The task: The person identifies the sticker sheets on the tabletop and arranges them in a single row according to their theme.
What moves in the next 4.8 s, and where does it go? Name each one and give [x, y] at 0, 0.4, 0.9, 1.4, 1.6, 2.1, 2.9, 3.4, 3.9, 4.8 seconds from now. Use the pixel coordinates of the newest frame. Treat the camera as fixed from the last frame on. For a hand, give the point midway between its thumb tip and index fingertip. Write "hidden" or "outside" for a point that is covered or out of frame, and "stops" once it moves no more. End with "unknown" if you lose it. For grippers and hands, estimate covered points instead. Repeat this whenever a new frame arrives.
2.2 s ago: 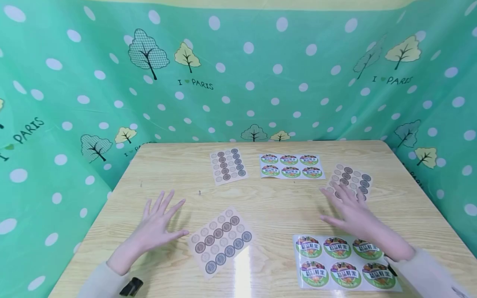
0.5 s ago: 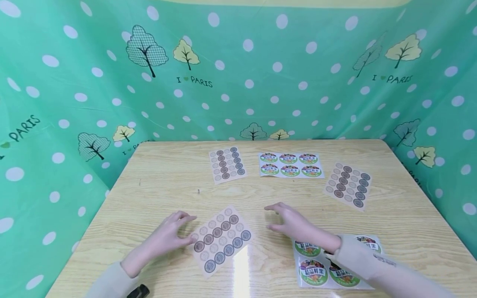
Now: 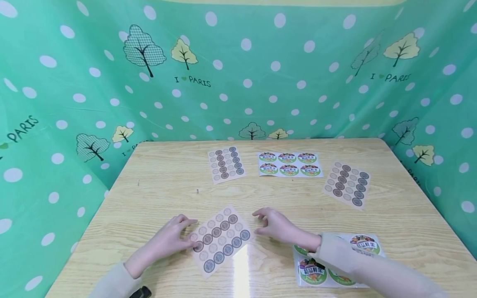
brown sheet of round stickers: [218, 240] [218, 240] [218, 240] [218, 240] [219, 240] [218, 240] [218, 239] [214, 239] [208, 231] [195, 213]
left hand: [193, 234] [193, 236] [193, 237] [192, 239] [193, 240] [193, 238] [194, 235] [189, 231] [183, 226] [166, 218]
right hand: [251, 226] [248, 230] [246, 232] [244, 234] [244, 235] [243, 237] [243, 234] [241, 232] [234, 219] [216, 199]

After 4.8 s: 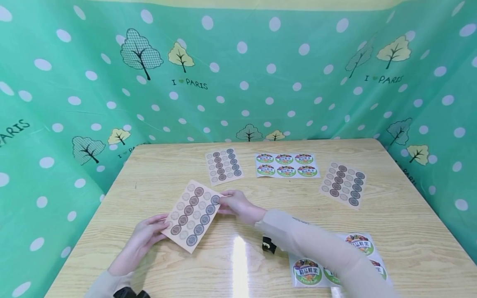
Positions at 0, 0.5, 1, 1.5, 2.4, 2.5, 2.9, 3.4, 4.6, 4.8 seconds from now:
brown sheet of round stickers: [192, 215] [183, 214] [174, 212] [166, 211] [155, 214] [154, 215] [151, 214] [149, 212] [147, 213] [145, 213]
left hand: [163, 221] [155, 220] [144, 221] [135, 222] [124, 225] [123, 226] [120, 228] [118, 230] [118, 227] [121, 226]
right hand: [214, 201] [203, 196] [194, 194] [185, 193] [176, 194] [176, 194] [172, 196] [164, 204] [161, 210] [160, 213]

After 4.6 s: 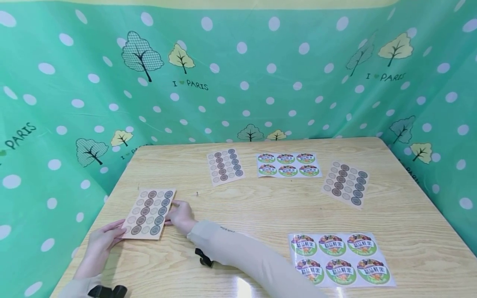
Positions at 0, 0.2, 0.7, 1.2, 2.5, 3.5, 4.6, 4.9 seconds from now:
left hand: [121, 227] [124, 226] [118, 227] [121, 212] [160, 191] [197, 176] [207, 171] [205, 172]
right hand: [163, 211] [162, 214] [161, 216] [165, 213] [211, 182] [238, 167] stops

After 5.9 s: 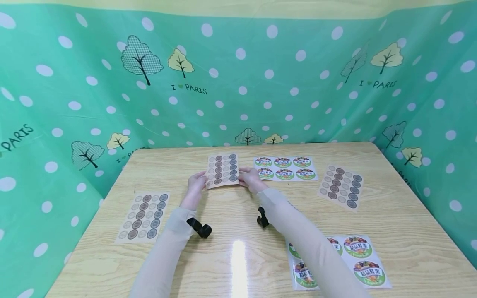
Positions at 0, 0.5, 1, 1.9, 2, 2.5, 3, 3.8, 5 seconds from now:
brown sheet of round stickers: [223, 171] [221, 172] [217, 174] [209, 187] [206, 190] [199, 199] [192, 206] [186, 212] [184, 216]
left hand: [202, 177] [202, 180] [197, 182] [187, 196] [185, 198] [176, 208] [168, 215] [162, 221] [159, 225]
right hand: [235, 174] [234, 176] [233, 179] [226, 194] [223, 196] [215, 205] [208, 213] [202, 220] [200, 222]

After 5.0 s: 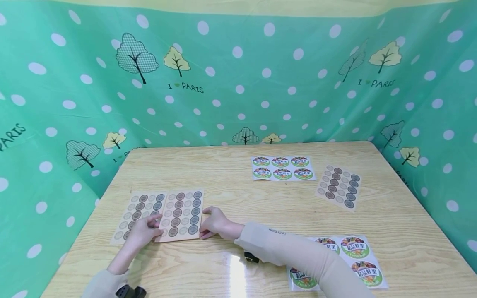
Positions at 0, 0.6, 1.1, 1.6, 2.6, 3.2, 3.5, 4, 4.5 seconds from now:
left hand: [155, 226] [167, 215] [189, 204] [214, 193] [267, 192] [289, 194] [299, 196] [311, 195] [317, 194]
right hand: [197, 222] [211, 219] [235, 207] [260, 195] [317, 188] [336, 182] [342, 178] [348, 175] [352, 175]

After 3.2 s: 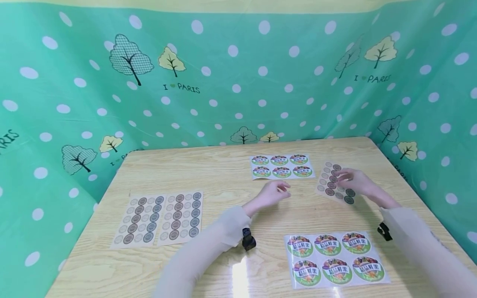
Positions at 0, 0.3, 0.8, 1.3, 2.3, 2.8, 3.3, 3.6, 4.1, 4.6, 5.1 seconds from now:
left hand: [289, 192] [298, 194] [310, 193] [316, 192] [315, 188] [317, 188] [316, 188] [316, 188] [315, 188] [311, 185] [312, 185]
right hand: [335, 179] [341, 175] [347, 171] [351, 171] [353, 176] [353, 176] [352, 177] [355, 176] [357, 172] [354, 170] [352, 168]

